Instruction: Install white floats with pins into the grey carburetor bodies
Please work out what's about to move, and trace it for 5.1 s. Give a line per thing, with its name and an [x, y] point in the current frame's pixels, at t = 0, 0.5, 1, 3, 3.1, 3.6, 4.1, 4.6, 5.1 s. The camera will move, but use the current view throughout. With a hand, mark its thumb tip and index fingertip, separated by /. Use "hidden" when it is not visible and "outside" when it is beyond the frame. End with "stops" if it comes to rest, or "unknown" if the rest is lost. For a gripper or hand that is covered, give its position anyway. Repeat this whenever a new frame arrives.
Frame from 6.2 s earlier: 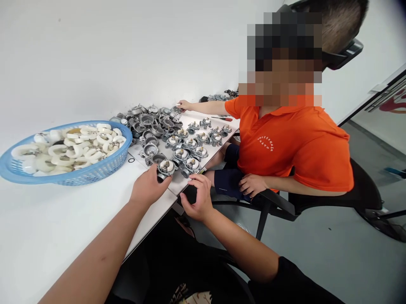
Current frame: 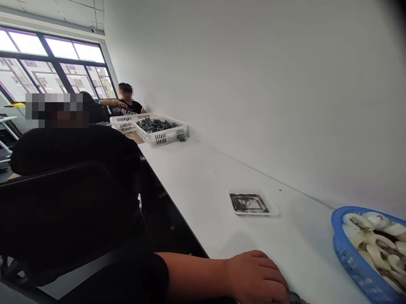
grey carburetor body: [294, 298] outside outside outside outside outside outside stops
left hand: outside/[283, 303] outside outside outside outside [279, 294]/[295, 286] outside/[292, 285] outside/[288, 290] [245, 209]/[242, 201]

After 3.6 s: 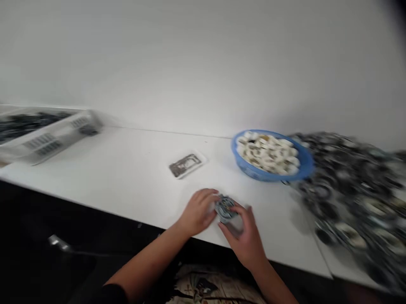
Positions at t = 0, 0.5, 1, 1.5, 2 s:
left hand: [214, 209]/[219, 198] [218, 214]/[219, 198] [218, 216]/[218, 203] [181, 170]/[178, 165] [183, 170]/[182, 167]
right hand: [223, 221]/[229, 210] [226, 222]/[230, 205] [231, 217]/[234, 199] [230, 219]/[232, 200] [230, 218]/[231, 205]

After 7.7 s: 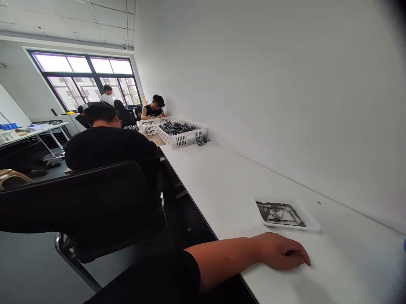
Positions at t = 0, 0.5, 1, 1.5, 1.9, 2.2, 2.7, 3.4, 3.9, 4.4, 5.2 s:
grey carburetor body: hidden outside outside outside outside outside outside [336, 300] outside outside [335, 294]
white plastic float: hidden hidden outside outside outside outside outside outside [355, 303] [353, 300] [327, 286]
left hand: [300, 264]/[309, 266] [302, 268]/[312, 271] [304, 272]/[315, 275] [300, 270]/[318, 279] [302, 274]/[312, 277] [310, 281]/[314, 271] outside outside/[321, 285] outside/[320, 288] outside/[339, 278] outside/[328, 273]

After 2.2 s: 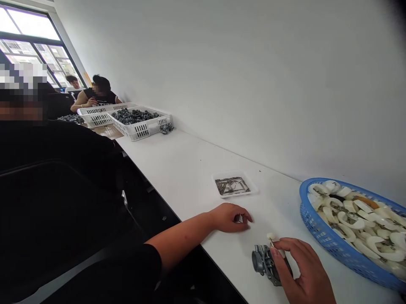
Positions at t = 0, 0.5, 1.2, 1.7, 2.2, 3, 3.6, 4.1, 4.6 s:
grey carburetor body: [268, 263] [271, 258] [262, 237] [266, 238] [268, 238] [261, 234] stops
white plastic float: [275, 243] [272, 244] [280, 239] [272, 235] [271, 233] [258, 229] [262, 230] [259, 225] [261, 228]
left hand: [249, 229]/[252, 222] [249, 276]/[263, 247] [262, 255]/[256, 230] [261, 254]/[255, 232] [260, 251]/[265, 221] [261, 255]/[260, 220] [262, 240]/[264, 224] [264, 237]/[260, 220] [264, 241]/[263, 222]
right hand: [273, 252]/[273, 249] [268, 246]/[271, 248] [275, 244]/[279, 244] [272, 246]/[274, 232] [269, 247]/[272, 227] [269, 242]/[269, 228] [262, 244]/[267, 230] [280, 242]/[287, 239] [265, 257]/[273, 275]

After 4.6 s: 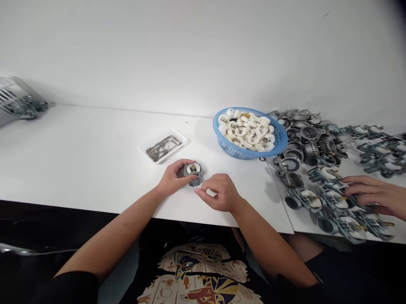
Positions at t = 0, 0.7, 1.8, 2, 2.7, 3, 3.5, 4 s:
grey carburetor body: [193, 173] [197, 161] [199, 155] [198, 154] [197, 153] stops
white plastic float: [193, 169] [199, 157] [200, 151] [198, 149] [197, 149] [198, 149] [196, 149] [195, 148]
left hand: [197, 177]/[194, 163] [202, 167]/[199, 151] [205, 161]/[201, 147] [203, 155]/[199, 145] [203, 154]/[198, 143] stops
right hand: [197, 189]/[206, 195] [193, 200]/[185, 193] [196, 200]/[191, 182] [195, 198]/[194, 174] [191, 189]/[190, 170] [186, 190]/[185, 170] [182, 183]/[180, 174] [180, 174]/[176, 174]

